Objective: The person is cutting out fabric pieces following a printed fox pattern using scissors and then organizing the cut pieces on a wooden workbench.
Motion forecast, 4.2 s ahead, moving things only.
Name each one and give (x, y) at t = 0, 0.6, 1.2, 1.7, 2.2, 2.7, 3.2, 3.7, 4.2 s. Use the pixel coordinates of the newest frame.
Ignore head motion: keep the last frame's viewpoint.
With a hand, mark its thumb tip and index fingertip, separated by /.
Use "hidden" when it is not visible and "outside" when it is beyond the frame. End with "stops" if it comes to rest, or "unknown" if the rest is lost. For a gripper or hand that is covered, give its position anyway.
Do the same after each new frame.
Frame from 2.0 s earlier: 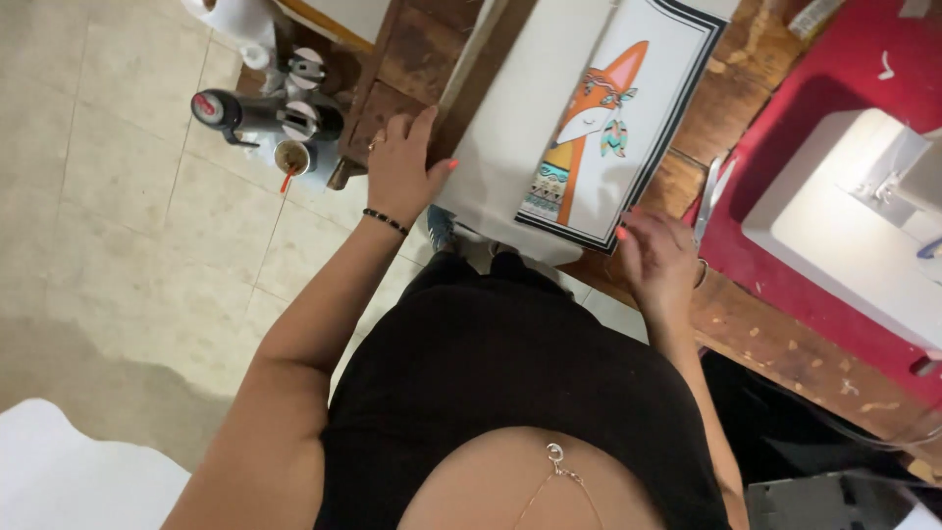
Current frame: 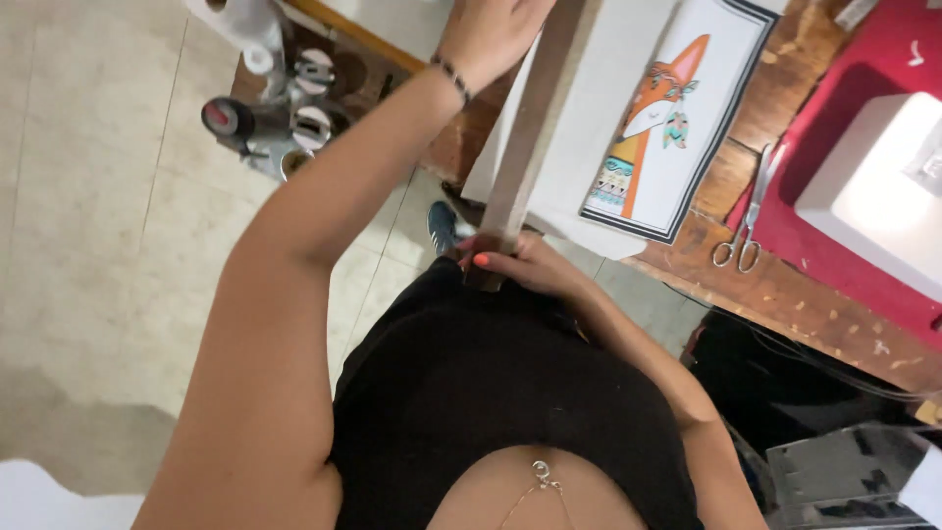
long wooden ruler: (548, 81) (537, 45) (559, 40) (547, 71) (547, 74) (548, 80) (543, 82) (533, 102) (551, 68)
metal scissors: (752, 213) (752, 213) (752, 213) (752, 213) (752, 213) (752, 213) (752, 213) (757, 199) (807, 185)
left hand: (563, 6)/outside (533, 96)/(548, 49) (543, 119)/(564, 74) (539, 111)/(560, 69) (544, 109)/(561, 68) (545, 109)/(562, 68) (543, 112)/(560, 73) (536, 113)/(557, 74) (548, 72)/(567, 65)
right hand: (481, 258)/(462, 251) (447, 275)/(430, 266) (462, 284)/(445, 278) (458, 285)/(438, 281) (462, 285)/(441, 284) (461, 286)/(441, 285) (488, 277)/(488, 281) (756, 214)/(767, 190) (793, 207)/(790, 196)

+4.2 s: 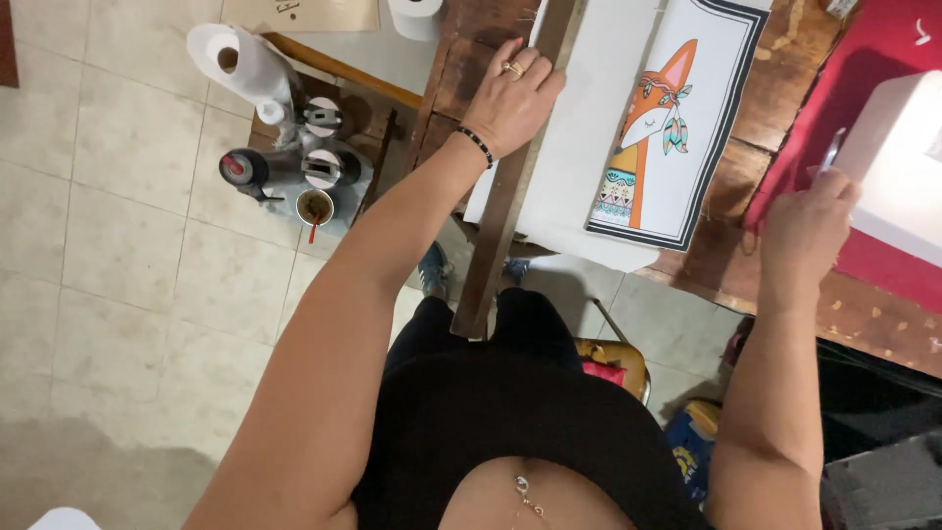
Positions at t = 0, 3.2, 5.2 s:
long wooden ruler: (545, 81) (564, 77) hidden
metal scissors: (826, 169) outside (585, 216)
left hand: (541, 85)/(558, 76) (565, 52)/(580, 4) unknown
right hand: (813, 195)/(808, 183) outside (559, 196)/(550, 199)

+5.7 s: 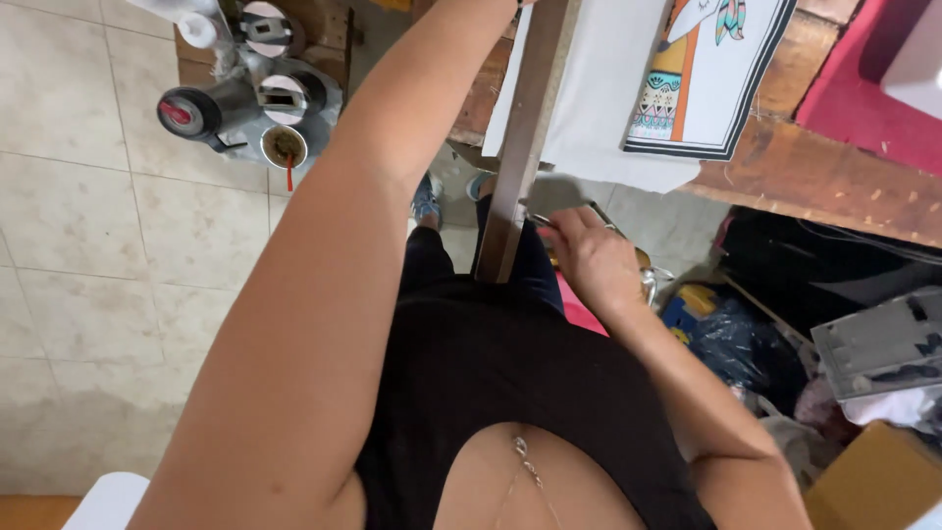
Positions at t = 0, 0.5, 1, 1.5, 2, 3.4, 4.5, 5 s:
long wooden ruler: hidden (549, 57) (867, 32) (839, 59) stops
metal scissors: (592, 247) (582, 248) (749, 292) (720, 288) (640, 294) (538, 193) (538, 192) (542, 177)
large white fabric sheet: (618, 44) (618, 44) (618, 44) (618, 44) (607, 38) (600, 53) (600, 37) (596, 19)
right hand: (546, 237)/(555, 230) (556, 233)/(562, 219) (736, 262)/(741, 265) (762, 261)/(737, 254) (620, 291)/(596, 298) (510, 235)/(510, 242) (505, 234)/(515, 244) (511, 216)/(513, 230)

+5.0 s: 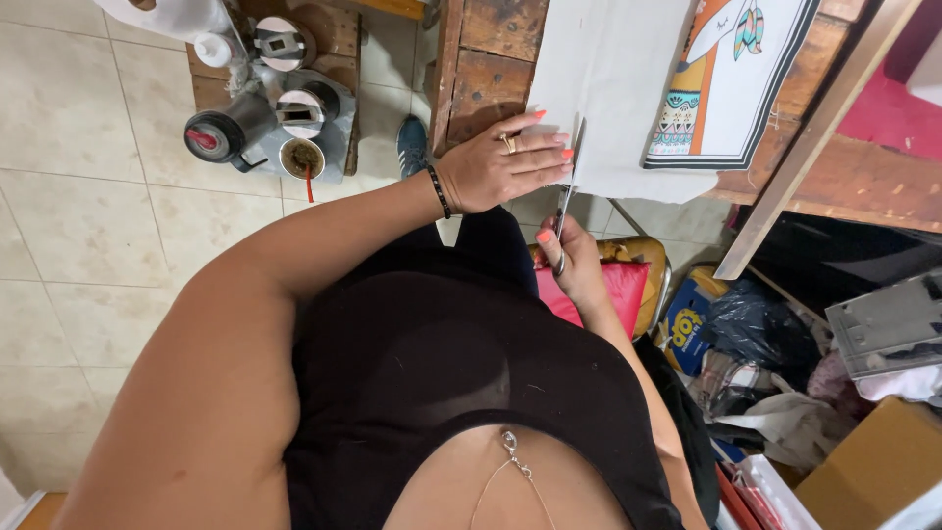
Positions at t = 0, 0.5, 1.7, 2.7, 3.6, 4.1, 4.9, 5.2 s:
metal scissors: (568, 188) (576, 166) (590, 134) (595, 99) (609, 45) (613, 17) outside outside
large white fabric sheet: (630, 47) (635, 34) (652, 7) outside outside outside outside outside
left hand: (553, 177)/(571, 169) (551, 188)/(573, 177) (554, 179)/(568, 171) (538, 173)/(563, 173) (529, 186)/(562, 185) stops
right hand: (540, 229)/(540, 240) (549, 211)/(545, 223) (560, 184)/(562, 206) (561, 142)/(573, 172) (584, 84)/(589, 133) (590, 62)/(594, 109) (591, 10)/(597, 74) outside/(603, 45)

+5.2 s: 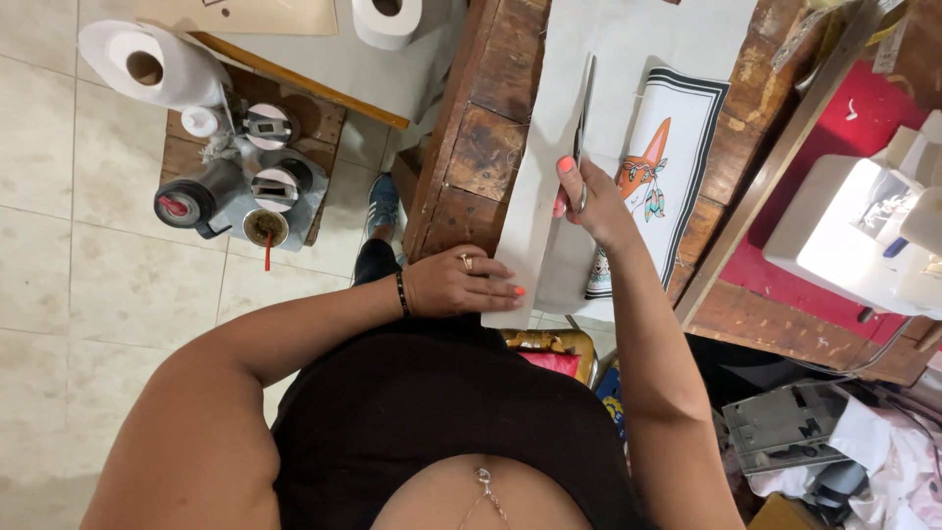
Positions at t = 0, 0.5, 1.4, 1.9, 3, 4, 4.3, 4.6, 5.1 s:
metal scissors: (581, 130) (584, 109) (587, 68) (604, 62) (685, 268) (672, 256) (667, 254) stops
fox print fabric: (662, 183) (662, 183) (662, 183) (662, 183) (651, 193) (607, 184) (606, 186) (606, 190) (610, 194)
large white fabric sheet: (615, 132) (614, 124) (615, 103) (576, 304) stops
left hand: (495, 307)/(520, 307) (497, 304)/(519, 307) (495, 302)/(518, 305) (496, 289)/(508, 290) (612, 253)/(631, 218) (544, 174)/(523, 115) (531, 182)/(517, 119) (528, 201)/(532, 145) (532, 223)/(533, 177)
right hand: (558, 156)/(557, 198) (562, 135)/(563, 181) (568, 91)/(571, 138) (589, 98)/(600, 123) (665, 264)/(681, 265) (646, 275)/(661, 256) (639, 275)/(658, 258) stops

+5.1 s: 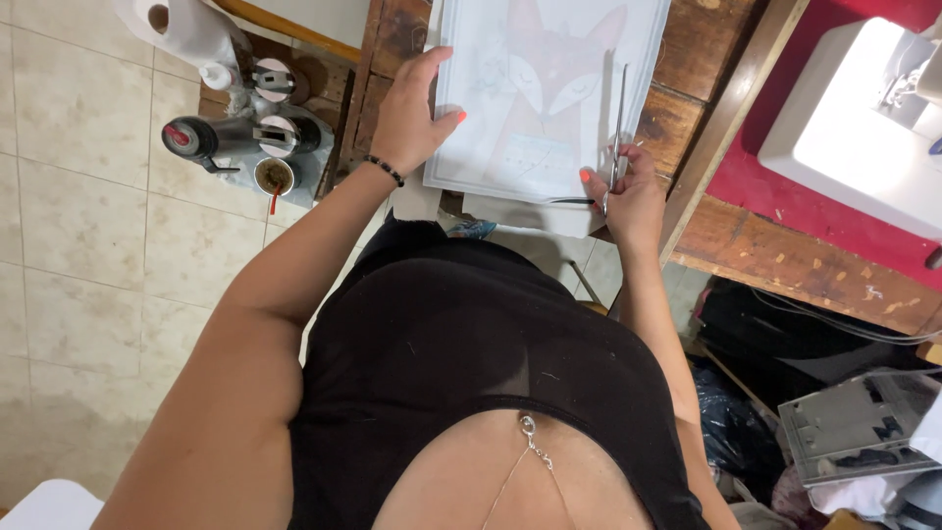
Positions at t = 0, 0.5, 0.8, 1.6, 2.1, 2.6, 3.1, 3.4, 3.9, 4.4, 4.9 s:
metal scissors: (615, 144) (630, 152) (684, 176) (658, 139) (581, 175) (628, 98) (580, 104) (581, 137) (532, 178) (515, 236) (488, 214)
fox print fabric: (545, 79) (579, 104) (580, 106) (580, 82) (590, 76) (573, 56) (547, 40) (548, 62) stops
large white fabric sheet: (521, 215) (521, 215) (521, 215) (485, 146) (468, 150) (455, 147) (432, 126) (431, 137) (411, 101) (420, 116) (416, 121)
left hand: (458, 112)/(450, 57) (564, 123)/(559, 85) (564, 150)/(577, 118) (527, 46)/(489, 28) unknown
right hand: (587, 174)/(616, 154) (597, 162)/(613, 163) (649, 199)/(652, 203) (617, 159)/(645, 156) (544, 198)/(569, 200) (592, 134)/(623, 122) (552, 138)/(581, 130) (549, 184)/(569, 177) (509, 223)/(513, 204) (515, 281)/(525, 282) (492, 263)/(506, 269)

